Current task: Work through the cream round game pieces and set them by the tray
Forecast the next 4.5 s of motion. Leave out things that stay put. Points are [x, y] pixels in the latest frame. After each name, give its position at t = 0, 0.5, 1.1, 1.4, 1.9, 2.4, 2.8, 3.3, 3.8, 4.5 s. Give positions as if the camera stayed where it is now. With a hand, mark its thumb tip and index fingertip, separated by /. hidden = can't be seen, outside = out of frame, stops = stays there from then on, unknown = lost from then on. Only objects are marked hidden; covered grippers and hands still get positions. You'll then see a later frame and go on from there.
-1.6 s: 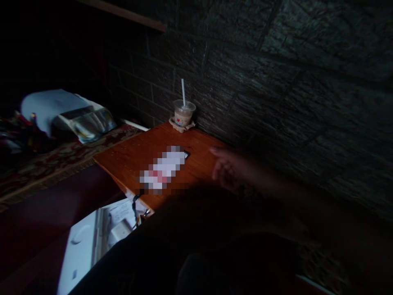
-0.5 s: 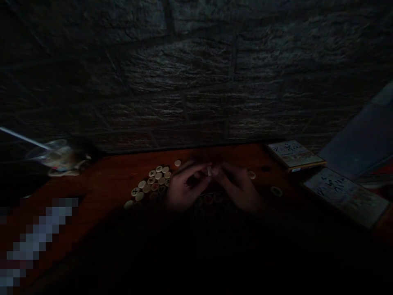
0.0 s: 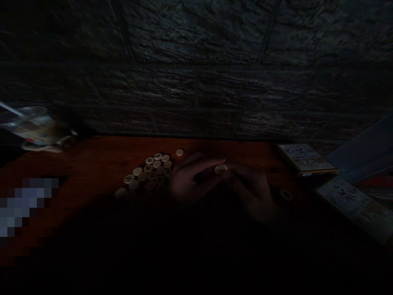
left hand: [220, 175]/[226, 161] [221, 175]/[227, 161] [219, 176]/[224, 169] [219, 171]/[221, 173] [218, 179]/[225, 167] [220, 178]/[227, 165] [219, 175]/[225, 174] [216, 174]/[226, 167] stops
right hand: [221, 173]/[212, 173] [225, 168]/[219, 181] [224, 172]/[210, 179] [221, 174]/[212, 184] [221, 172]/[219, 183] [222, 174]/[222, 183] [219, 174]/[220, 184] [222, 172]/[222, 182] [218, 175]/[218, 179] [216, 176]/[221, 180]

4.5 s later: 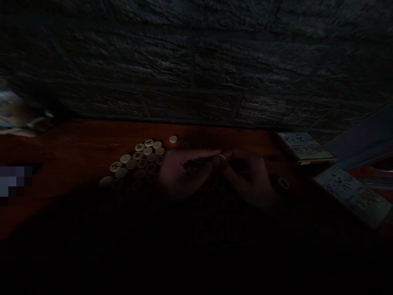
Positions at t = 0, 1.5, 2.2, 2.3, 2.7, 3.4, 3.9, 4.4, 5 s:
cream round game piece with red character: [220, 158] [216, 158] [213, 158] [213, 158] [217, 159] [212, 157] stops
left hand: [215, 163]/[223, 152] [221, 165]/[222, 152] [214, 153]/[220, 151] [214, 154]/[220, 151] [217, 159]/[223, 155] [215, 160]/[213, 157] [211, 160]/[211, 155] [217, 154]/[208, 149] [213, 154]/[209, 152]
right hand: [213, 163]/[218, 167] [216, 153]/[216, 167] [218, 154]/[215, 166] [217, 155]/[215, 165] [214, 160]/[219, 164] [213, 160]/[214, 157] [208, 165]/[213, 154] [215, 167]/[210, 151] [212, 167]/[210, 155]

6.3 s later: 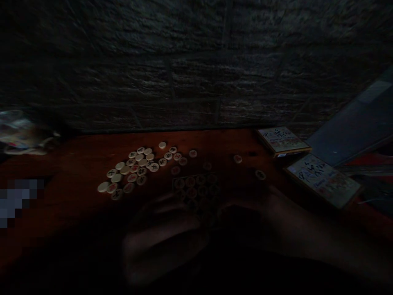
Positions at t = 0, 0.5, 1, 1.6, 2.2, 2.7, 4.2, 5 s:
printed cardboard box lid: [323, 179] [323, 179] [323, 179] [323, 179] [323, 179] [323, 179] [315, 200] [204, 209]
right hand: [235, 228]/[216, 220] [230, 229]/[210, 218] [236, 225]/[224, 224] [224, 228]/[217, 165] [226, 232]/[212, 167] [232, 195]/[223, 165] [317, 229]/[331, 181] [241, 196]/[235, 170]

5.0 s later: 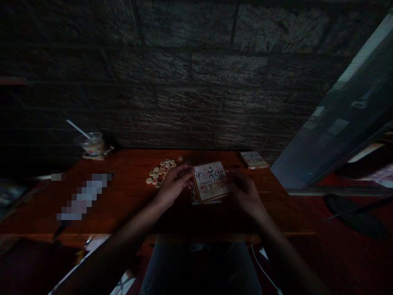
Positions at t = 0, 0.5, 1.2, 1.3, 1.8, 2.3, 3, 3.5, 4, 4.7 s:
printed cardboard box lid: [211, 181] [208, 176] [206, 185] [206, 185] [205, 188] [206, 188] [206, 183] [211, 173] [211, 180] [212, 183]
square tray filled with game pieces: [205, 195] [205, 195] [205, 195] [205, 195] hidden hidden [207, 197] [212, 188] hidden hidden
left hand: [197, 169]/[196, 170] [195, 175]/[193, 164] [194, 186]/[193, 172] [195, 187]/[193, 172] [194, 189]/[193, 173] [195, 190]/[192, 177] [196, 181]/[194, 172] [203, 161]/[200, 159] [205, 165]/[202, 168] [206, 169]/[206, 169]
right hand: [225, 177]/[224, 170] [219, 174]/[216, 175] [219, 183]/[215, 181] [219, 183]/[216, 179] [216, 186]/[213, 183] [213, 183]/[215, 191] [210, 175]/[207, 178] [215, 163]/[215, 157] [212, 169]/[213, 167] [212, 168]/[214, 170]

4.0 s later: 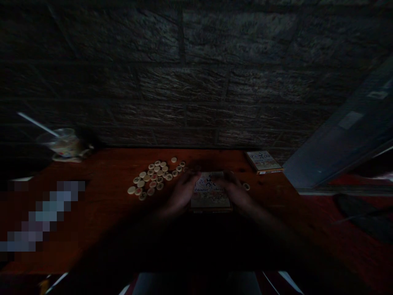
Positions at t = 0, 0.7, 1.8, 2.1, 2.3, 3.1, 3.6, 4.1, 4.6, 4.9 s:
printed cardboard box lid: [210, 191] [212, 197] [207, 193] [212, 186] [212, 185] [209, 179] [251, 193] [291, 197] [282, 192] [281, 191]
square tray filled with game pieces: hidden hidden hidden hidden hidden [210, 196] [266, 221] [315, 223] [299, 213] [297, 212]
left hand: [202, 172]/[200, 174] [204, 176]/[205, 176] [200, 168]/[197, 174] [207, 175]/[206, 176] [208, 175]/[207, 177] [200, 174]/[203, 174] [234, 188]/[238, 186] [276, 192]/[274, 190] [272, 185]/[265, 184] [269, 185]/[263, 185]
right hand: [212, 178]/[213, 173] [213, 176]/[214, 177] [209, 177]/[208, 177] [215, 171]/[215, 174] [216, 169]/[214, 174] [216, 173]/[214, 176] [261, 183]/[254, 185] [296, 188]/[293, 193] [288, 183]/[284, 181] [286, 182]/[283, 181]

